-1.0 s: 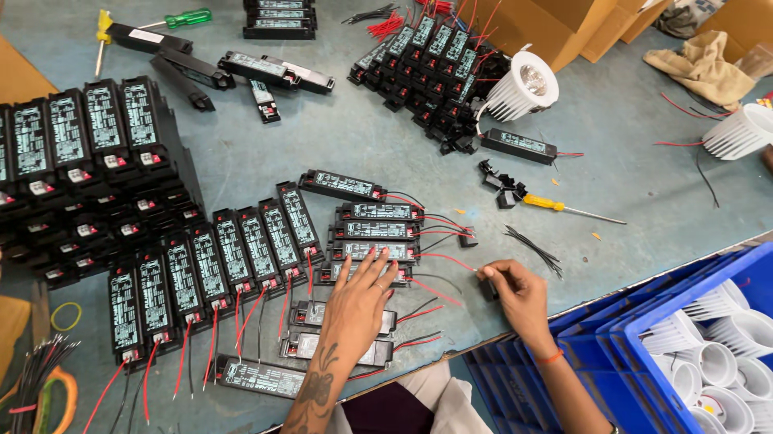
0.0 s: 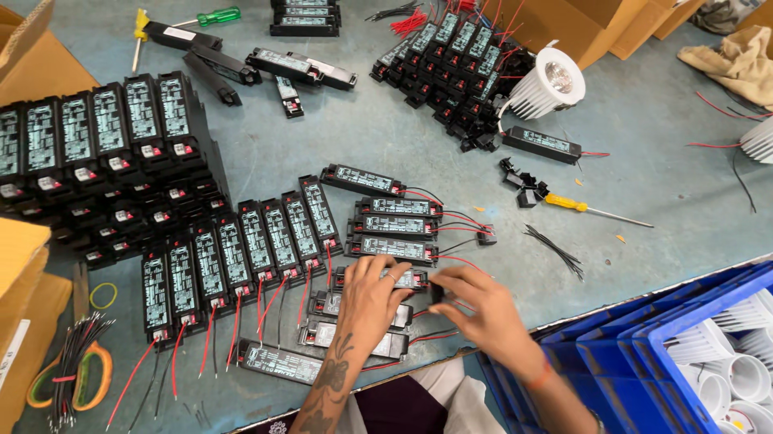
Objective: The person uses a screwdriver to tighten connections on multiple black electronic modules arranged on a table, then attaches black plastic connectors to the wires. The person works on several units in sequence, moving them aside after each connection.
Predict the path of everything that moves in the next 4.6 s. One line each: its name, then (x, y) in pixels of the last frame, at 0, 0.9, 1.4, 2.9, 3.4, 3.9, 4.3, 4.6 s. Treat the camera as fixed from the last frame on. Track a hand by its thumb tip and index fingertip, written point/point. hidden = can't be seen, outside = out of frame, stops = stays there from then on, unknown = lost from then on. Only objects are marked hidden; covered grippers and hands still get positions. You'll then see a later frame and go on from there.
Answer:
small black plastic end cap: (437, 292) (419, 280) (418, 280) (425, 289) (430, 289) (432, 289) (420, 289) (417, 282)
left hand: (411, 291)/(407, 265) (406, 293)/(404, 266) (403, 292)/(402, 265) (431, 308)/(428, 281) (442, 301)/(432, 281) (439, 305)/(431, 283) (432, 302)/(422, 281) (417, 280)/(410, 273)
right hand: (436, 311)/(436, 277) (418, 295)/(417, 271) (414, 296)/(413, 268) (449, 291)/(441, 279) (454, 293)/(446, 282) (454, 291)/(448, 281) (502, 238)/(497, 232) (496, 231)/(493, 212)

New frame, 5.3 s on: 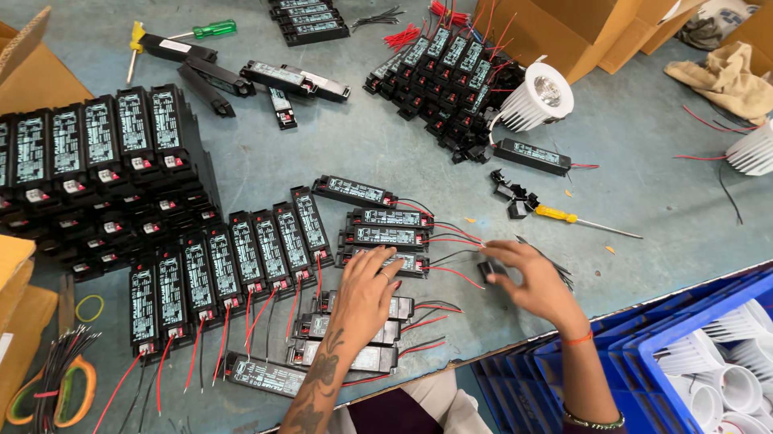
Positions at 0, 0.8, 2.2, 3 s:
black LED driver module with wires: (365, 305) (372, 306) (386, 295) (361, 304)
left hand: (392, 283)/(402, 261) (399, 319)/(390, 291) (396, 306)/(392, 286) (383, 326)/(375, 316)
right hand: (491, 275)/(485, 250) (409, 328)/(411, 297) (409, 307)/(410, 288) (409, 339)/(409, 323)

